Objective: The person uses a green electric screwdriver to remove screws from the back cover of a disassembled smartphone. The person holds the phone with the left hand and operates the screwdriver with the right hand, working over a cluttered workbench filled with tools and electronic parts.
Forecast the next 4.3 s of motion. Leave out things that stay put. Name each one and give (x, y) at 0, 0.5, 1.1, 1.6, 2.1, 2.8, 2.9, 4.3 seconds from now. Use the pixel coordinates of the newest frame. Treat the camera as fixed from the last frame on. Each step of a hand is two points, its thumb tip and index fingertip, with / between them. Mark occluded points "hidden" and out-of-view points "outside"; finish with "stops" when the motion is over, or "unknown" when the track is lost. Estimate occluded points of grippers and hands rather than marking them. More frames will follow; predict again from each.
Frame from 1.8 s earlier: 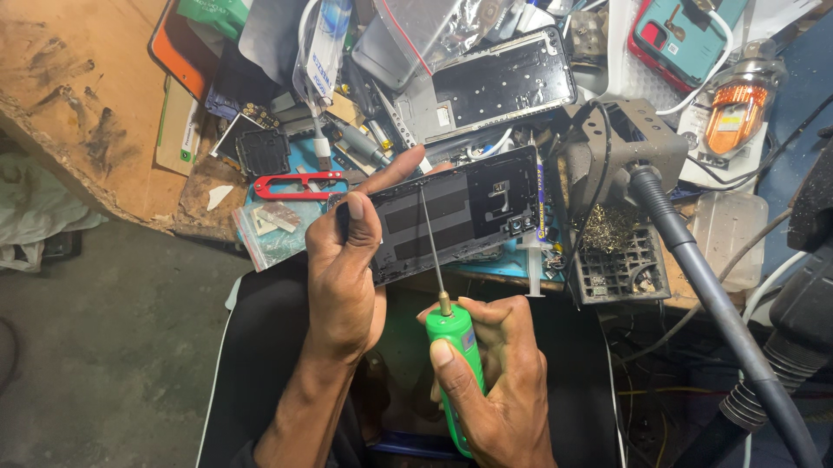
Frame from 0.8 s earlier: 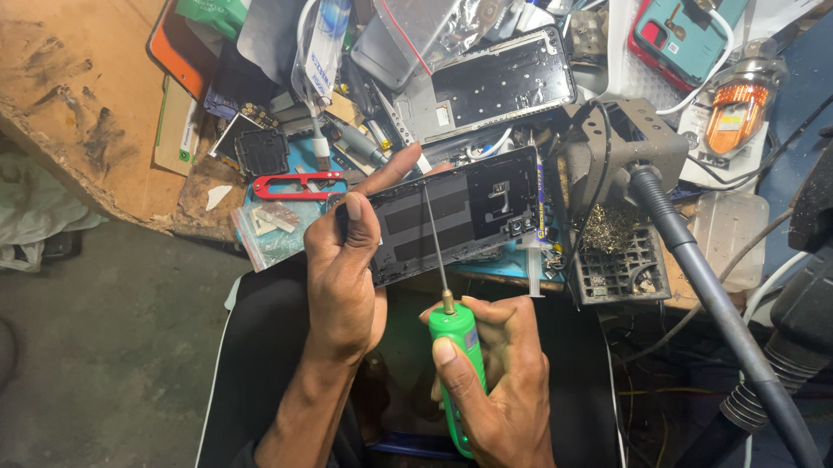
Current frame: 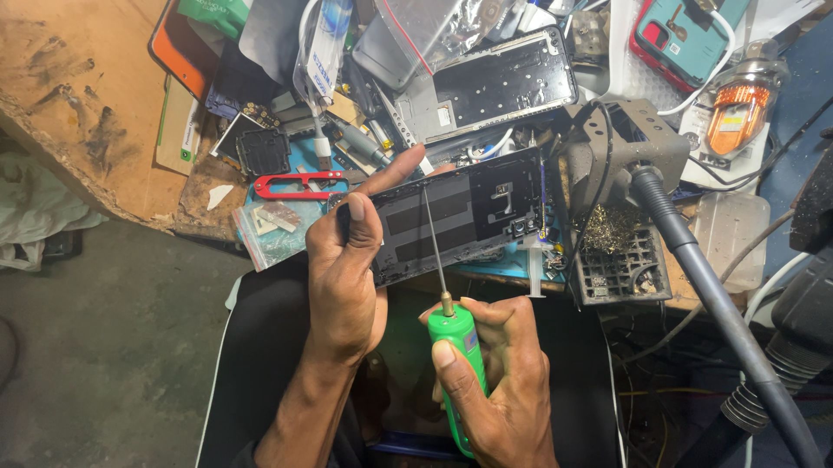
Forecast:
black phone back cover: (446, 217) (446, 218) (447, 217) (447, 217) (446, 218) (445, 217) (442, 216) (448, 282)
left hand: (353, 194)/(417, 163) (353, 196)/(417, 164) (352, 197)/(416, 167) (352, 194)/(416, 165) (355, 195)/(413, 162) (354, 193)/(413, 161) (349, 192)/(414, 159) (401, 236)/(410, 226)
right hand: (440, 346)/(466, 315) (438, 348)/(465, 316) (435, 348)/(462, 317) (438, 346)/(465, 312) (445, 341)/(471, 311) (452, 338)/(477, 306) (458, 335)/(482, 303) (452, 370)/(462, 301)

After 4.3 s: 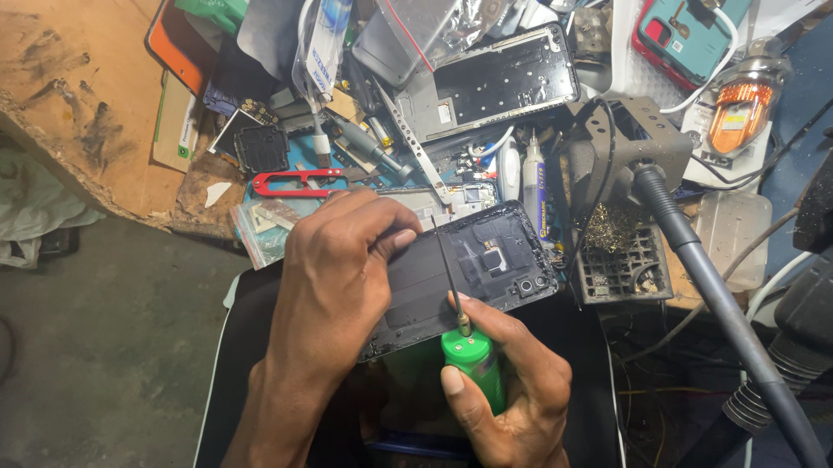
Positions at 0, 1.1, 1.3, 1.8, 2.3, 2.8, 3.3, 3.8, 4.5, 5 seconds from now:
black phone back cover: (448, 281) (468, 275) (472, 276) (465, 280) (459, 278) (461, 277) (465, 274) (464, 275) (461, 276) (457, 272)
left hand: (400, 234)/(409, 224) (426, 229)/(419, 240) (428, 226)/(421, 236) (409, 236)/(410, 243) (405, 221)/(396, 234) (410, 223)/(412, 248) (414, 221)/(424, 243) (403, 215)/(414, 244) (374, 196)/(344, 197) (350, 182)/(352, 189)
right hand: (452, 369)/(462, 300) (454, 362)/(480, 299) (451, 365)/(477, 301) (443, 370)/(472, 311) (442, 373)/(464, 308) (449, 379)/(470, 307) (458, 383)/(482, 303) (457, 381)/(481, 300) (465, 375)/(483, 299) (458, 369)/(473, 297)

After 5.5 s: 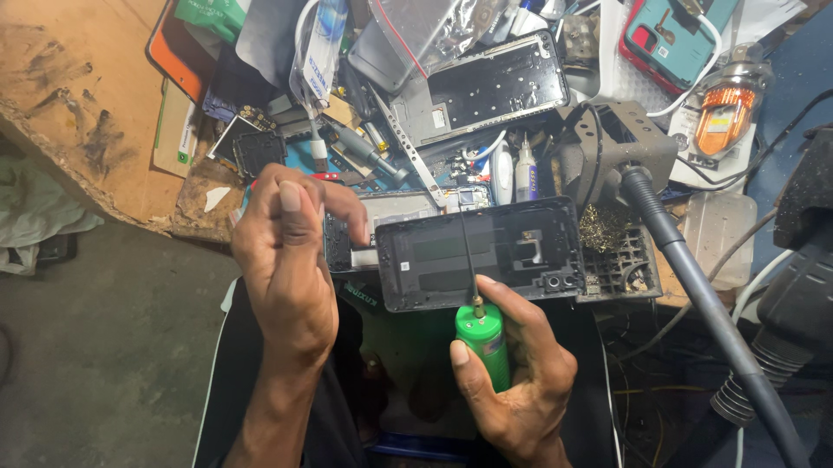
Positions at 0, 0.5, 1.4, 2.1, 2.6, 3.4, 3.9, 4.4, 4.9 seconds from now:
black phone back cover: (478, 255) (513, 249) (443, 241) (421, 203) (435, 209) (370, 163) (365, 158) (383, 164) (393, 170)
green electric screwdriver: (484, 344) (501, 338) (474, 343) (494, 344) (476, 349) (433, 278) (433, 300) (442, 303) (459, 321)
left hand: (290, 189)/(320, 232) (418, 294)/(403, 290) (421, 236)/(422, 210) (376, 205)/(366, 171) (386, 202)/(398, 180) (331, 177)/(320, 143) (337, 168)/(323, 111) (344, 162)/(338, 120) (362, 167)/(368, 128)
right hand: (460, 343)/(484, 284) (480, 334)/(516, 272) (456, 348)/(474, 274) (504, 334)/(513, 265) (474, 330)/(477, 261) (409, 243)/(412, 188) (417, 271)/(415, 213) (430, 271)/(428, 217) (449, 279)/(453, 222)

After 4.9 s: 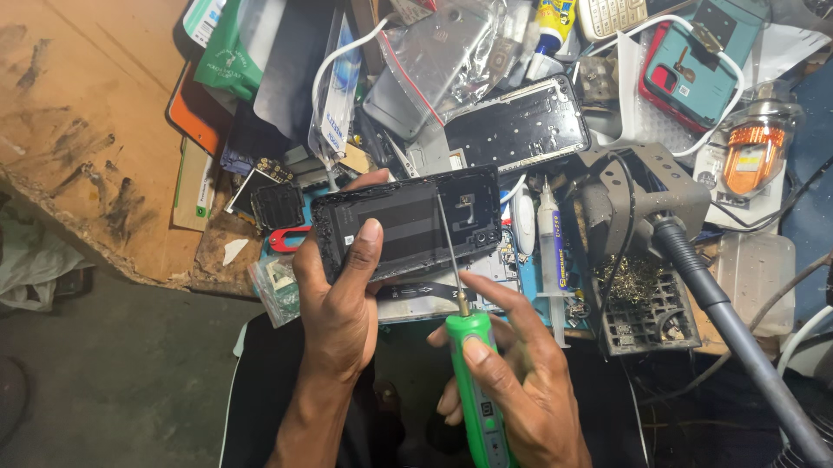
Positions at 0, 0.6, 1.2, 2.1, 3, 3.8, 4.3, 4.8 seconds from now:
left hand: (377, 225)/(382, 186) (383, 229)/(380, 191) (398, 227)/(391, 192) (395, 231)/(389, 195) (392, 229)/(387, 194) (377, 230)/(372, 194) stops
right hand: (466, 336)/(467, 271) (471, 332)/(464, 261) (475, 333)/(468, 263) (483, 341)/(478, 268) (476, 335)/(480, 273) (473, 351)/(474, 283) (461, 350)/(462, 275) (461, 343)/(460, 267)

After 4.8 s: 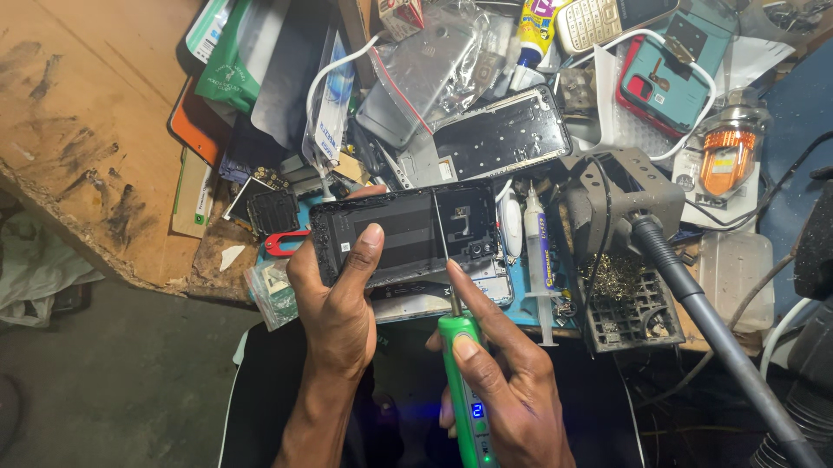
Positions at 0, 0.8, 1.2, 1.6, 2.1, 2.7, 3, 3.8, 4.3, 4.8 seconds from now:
green electric screwdriver: (467, 382) (482, 375) (492, 373) (490, 372) (487, 373) (488, 374) (486, 374) (486, 374) (478, 377) (476, 377)
right hand: (454, 338)/(453, 266) (476, 333)/(480, 259) (487, 327)/(490, 253) (484, 328)/(487, 253) (481, 329)/(485, 253) (479, 329)/(484, 253) (478, 330)/(482, 255) (478, 328)/(482, 253) (468, 332)/(471, 257) (467, 332)/(473, 257)

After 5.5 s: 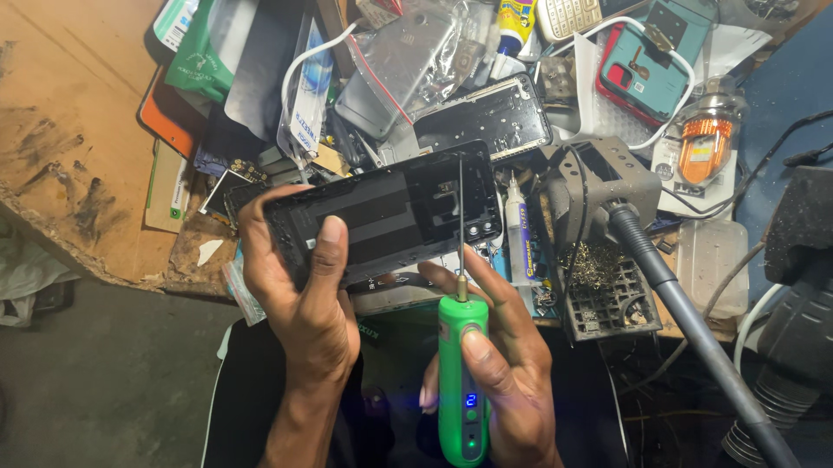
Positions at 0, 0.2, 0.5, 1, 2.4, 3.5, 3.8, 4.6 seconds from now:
black phone back cover: (384, 216) (408, 217) (416, 216) (315, 165) (362, 227) (394, 223) (332, 191) (329, 199)
green electric screwdriver: (463, 368) (471, 368) (467, 367) (465, 386) (466, 364) (468, 363) (451, 375) (450, 386)
left hand: (337, 223)/(307, 200) (353, 234)/(331, 211) (363, 236)/(336, 216) (277, 221)/(261, 221) (368, 246)/(372, 220) (345, 238)/(373, 211) (298, 219)/(295, 190) (282, 222)/(296, 192)
right hand: (475, 338)/(472, 253) (489, 340)/(484, 249) (480, 343)/(482, 255) (485, 369)/(466, 270) (462, 339)/(464, 259) (464, 339)/(469, 255) (439, 353)/(436, 273) (433, 352)/(438, 275)

